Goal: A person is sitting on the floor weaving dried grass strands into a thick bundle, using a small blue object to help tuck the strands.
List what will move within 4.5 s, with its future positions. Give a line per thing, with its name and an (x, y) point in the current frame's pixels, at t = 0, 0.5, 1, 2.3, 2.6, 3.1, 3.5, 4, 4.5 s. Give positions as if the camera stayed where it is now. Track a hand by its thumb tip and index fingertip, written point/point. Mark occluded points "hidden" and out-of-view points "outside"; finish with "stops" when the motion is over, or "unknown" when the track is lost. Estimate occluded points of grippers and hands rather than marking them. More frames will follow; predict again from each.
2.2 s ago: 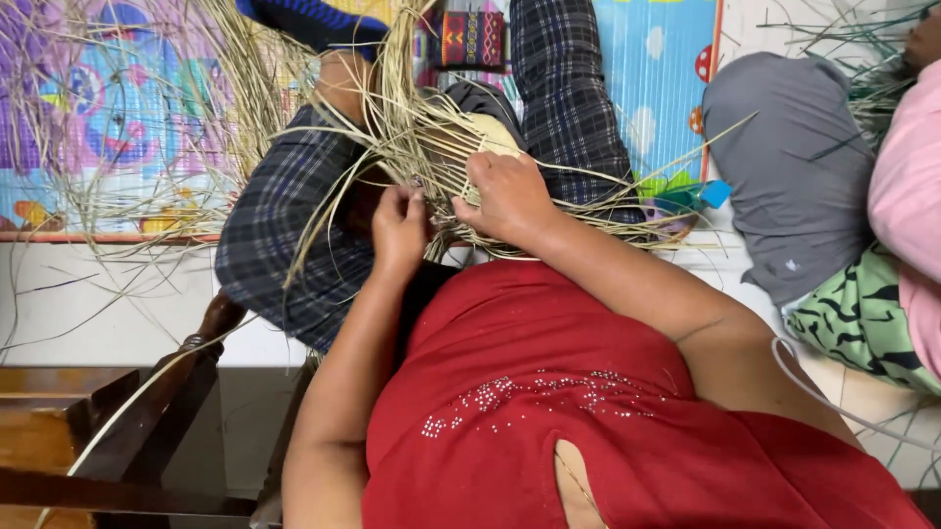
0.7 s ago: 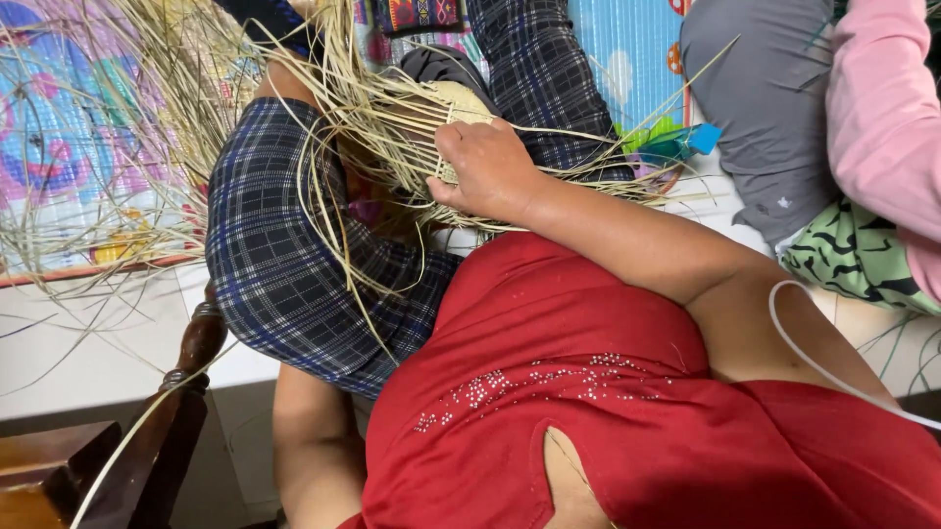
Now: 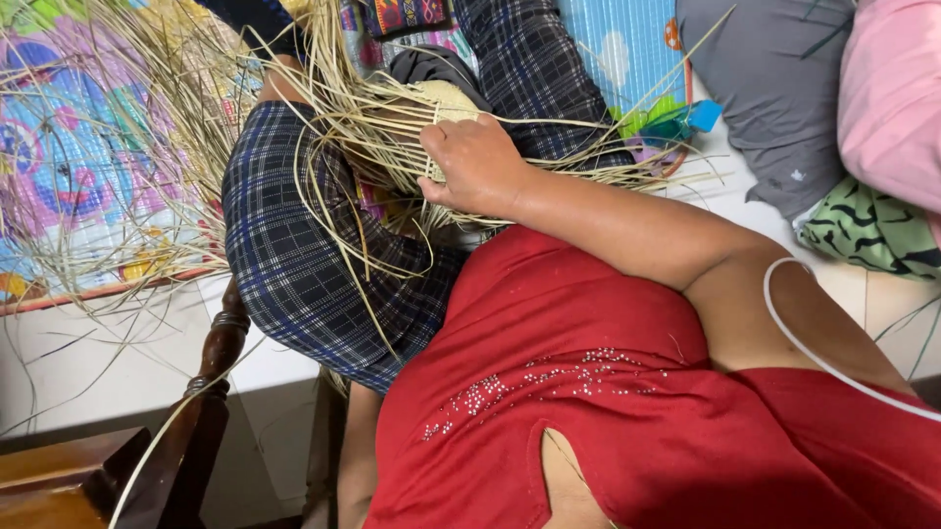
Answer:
partly woven straw basket: (434, 125) (437, 125) (433, 126) (428, 139) (430, 138) (422, 144) (432, 157) (438, 173) (438, 169)
left hand: (314, 381)/(323, 378) (343, 346)/(350, 346) (365, 353)/(366, 358) (419, 186)/(419, 192) (436, 164)/(407, 171) (433, 174)/(398, 174) (426, 180)/(391, 176) (430, 182)/(400, 171) (439, 184)/(402, 181)
right hand: (424, 183)/(439, 150) (426, 186)/(439, 149) (425, 190)/(438, 158) (428, 206)/(438, 170) (439, 210)/(432, 162) (440, 190)/(419, 151) (438, 163)/(424, 164) (397, 175)/(395, 172) (408, 175)/(411, 174)

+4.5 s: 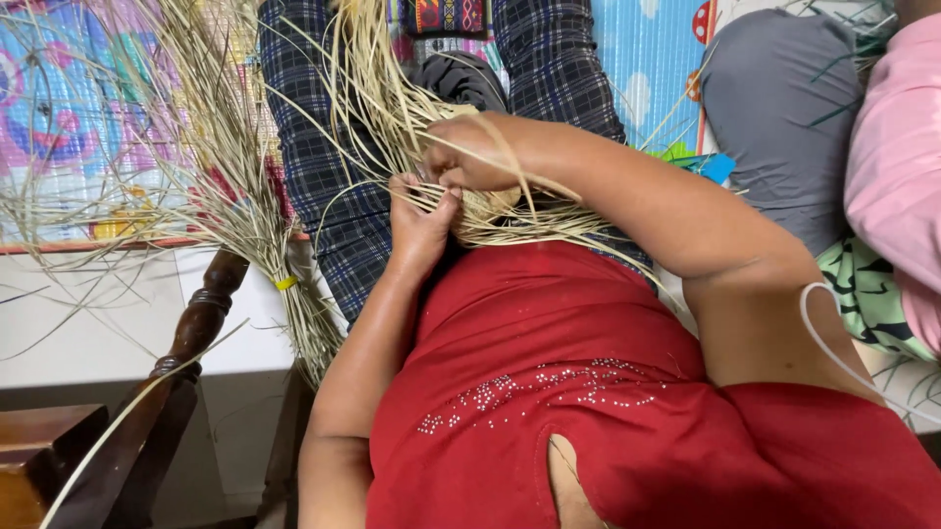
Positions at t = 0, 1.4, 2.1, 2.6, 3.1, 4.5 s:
partly woven straw basket: (468, 179) (463, 157) (467, 165) (471, 169) (471, 173) (486, 187)
left hand: (465, 195)/(427, 187) (453, 186)/(417, 183) (457, 184)/(415, 178) (459, 184)/(416, 178) (469, 182)/(423, 175) (462, 191)/(405, 149)
right hand: (440, 182)/(441, 181) (486, 209)/(479, 204) (505, 195)/(491, 195) (489, 200)/(493, 190) (497, 196)/(497, 198) (462, 182)/(449, 184)

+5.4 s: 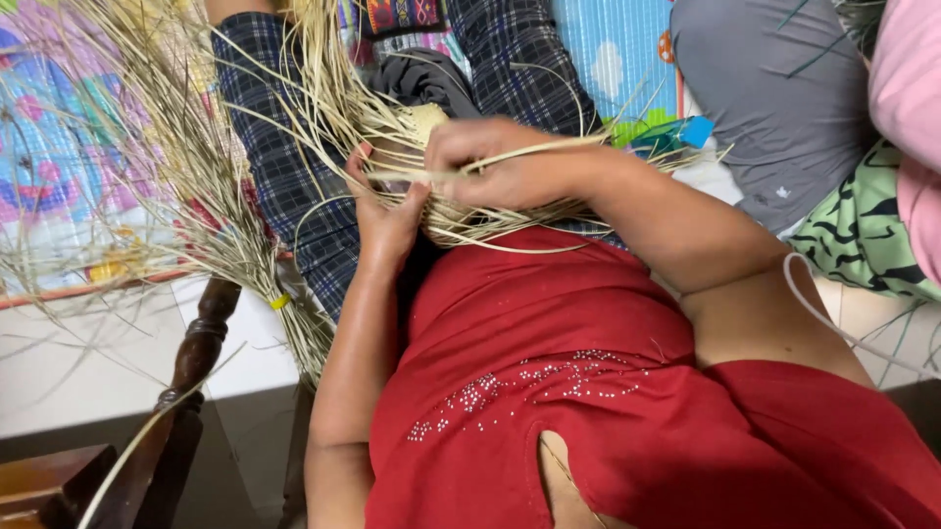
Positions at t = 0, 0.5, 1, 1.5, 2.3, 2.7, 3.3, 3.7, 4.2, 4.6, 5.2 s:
partly woven straw basket: (438, 165) (438, 156) (433, 161) (441, 156) (448, 161) (440, 164) (452, 177) stops
right hand: (452, 183)/(442, 180) (473, 199)/(478, 181) (460, 170)/(454, 167) (454, 182)/(471, 185) (481, 168)/(468, 159) (470, 181)/(477, 173) (401, 165)/(413, 164) (428, 160)/(421, 156) (412, 162)/(419, 154) (416, 169)/(409, 160) (410, 165)/(404, 163)

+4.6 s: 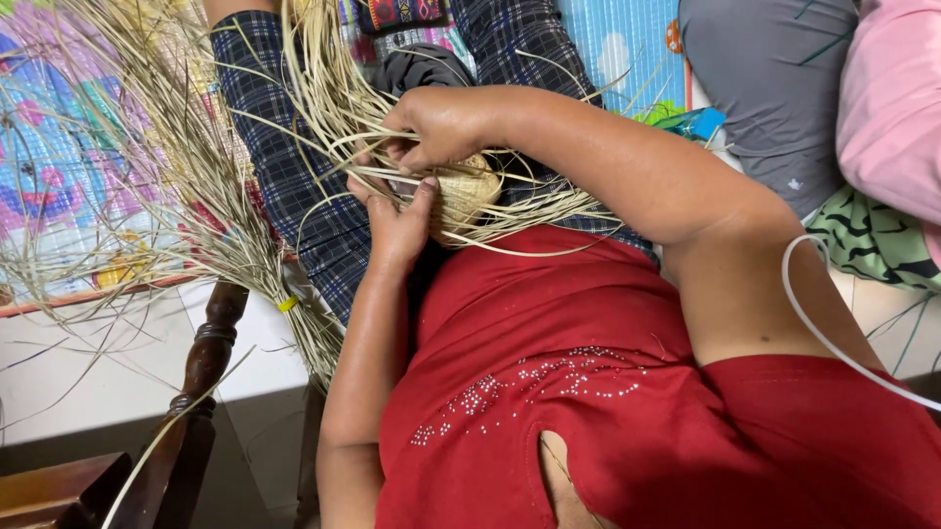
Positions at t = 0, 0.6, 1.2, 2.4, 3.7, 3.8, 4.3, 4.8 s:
partly woven straw basket: (453, 176) (452, 181) (438, 172) (435, 170) (445, 182) (442, 177) (449, 187) (449, 189)
left hand: (426, 185)/(366, 153) (428, 185)/(376, 152) (441, 174)/(380, 141) (438, 173)/(379, 138) (418, 170)/(366, 142) (425, 179)/(359, 150) (425, 182)/(355, 140) (423, 177)/(368, 138)
right hand: (415, 174)/(408, 165) (409, 170)/(403, 168) (462, 188)/(454, 179) (481, 190)/(486, 193) (377, 154)/(370, 151) (382, 154)/(373, 143) (423, 173)/(421, 160) (417, 159)/(408, 169)

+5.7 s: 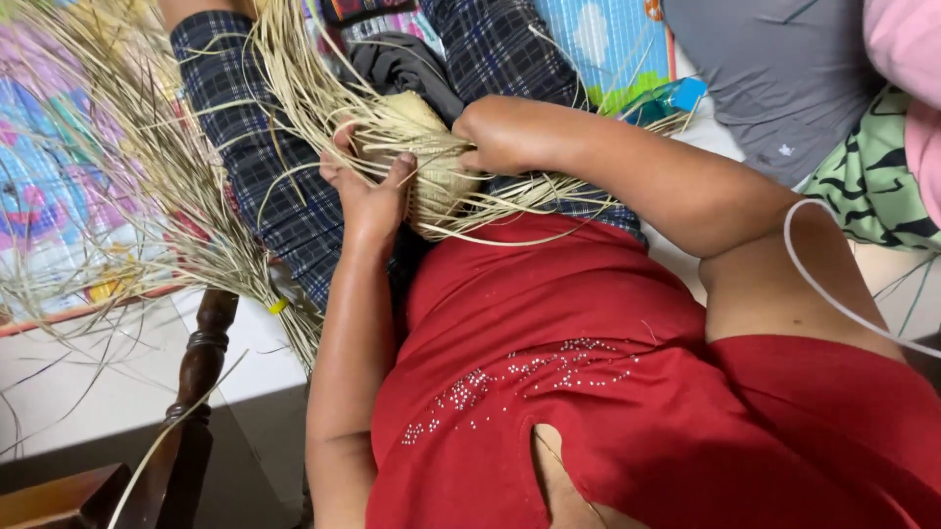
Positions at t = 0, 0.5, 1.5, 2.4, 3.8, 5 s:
partly woven straw basket: (422, 159) (420, 167) (424, 173) (429, 170) (430, 179) (429, 181)
left hand: (407, 164)/(353, 131) (405, 166)/(351, 129) (408, 167)/(320, 141) (401, 164)/(350, 154) (402, 166)/(345, 136) (405, 165)/(347, 143)
right hand: (468, 169)/(483, 160) (458, 167)/(471, 162) (413, 148)/(418, 142) (382, 146)/(376, 139) (364, 145)/(375, 152) (390, 157)/(383, 147)

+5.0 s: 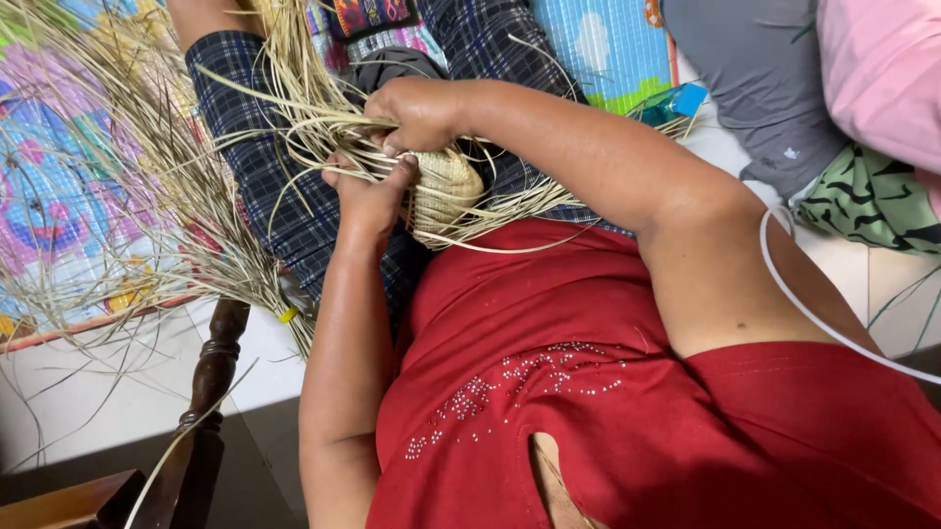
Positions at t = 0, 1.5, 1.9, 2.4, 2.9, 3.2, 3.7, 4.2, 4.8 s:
partly woven straw basket: (434, 179) (429, 157) (420, 161) (417, 160) (421, 157) (421, 158) (420, 159) stops
left hand: (410, 164)/(353, 142) (423, 143)/(372, 126) (410, 140)/(371, 125) (136, 207)/(127, 209) (414, 218)/(411, 210) (427, 218)/(422, 222) (428, 222)/(423, 226) (424, 219)/(412, 208) (411, 219)/(406, 219)
right hand: (395, 156)/(388, 146) (536, 54)/(513, 20) (427, 205)/(412, 143) (443, 197)/(424, 137) (447, 194)/(426, 136) (448, 194)/(423, 138) (435, 209)/(424, 199) (426, 242)/(423, 231) (421, 233)/(422, 228)

